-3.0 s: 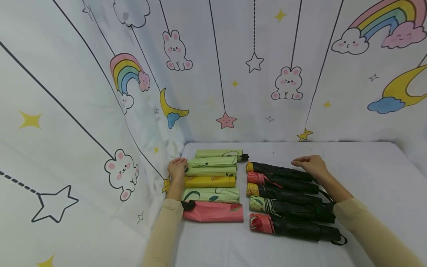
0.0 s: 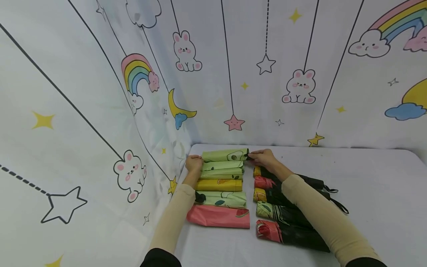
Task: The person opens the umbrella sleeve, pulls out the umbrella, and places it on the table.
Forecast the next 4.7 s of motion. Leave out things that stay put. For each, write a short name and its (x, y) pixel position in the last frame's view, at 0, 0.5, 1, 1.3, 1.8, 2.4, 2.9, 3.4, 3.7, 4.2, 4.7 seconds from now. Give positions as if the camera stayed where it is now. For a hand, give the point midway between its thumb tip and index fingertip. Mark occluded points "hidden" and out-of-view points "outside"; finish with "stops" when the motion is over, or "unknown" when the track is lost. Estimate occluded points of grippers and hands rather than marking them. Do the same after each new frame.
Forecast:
black folded umbrella with an orange tip: (249, 155) (248, 152) (251, 152) (252, 152) (253, 151) (254, 152) (257, 152) (261, 151) (264, 151) (267, 151) (271, 152)
right hand: (251, 154) (250, 150) (253, 149) (255, 148) (255, 148) (258, 147) (267, 147) (276, 146) (281, 146) (288, 145) (295, 147)

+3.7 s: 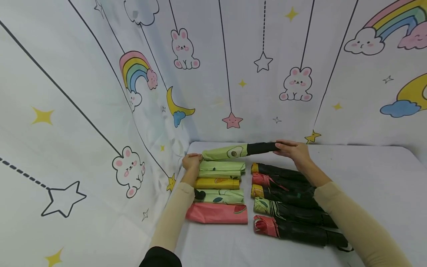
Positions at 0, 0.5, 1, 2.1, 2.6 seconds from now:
black folded umbrella with an orange tip: (262, 148) (264, 148) (268, 149) (278, 153) hidden
right hand: (278, 143) (285, 143) (292, 144) (308, 149) unknown

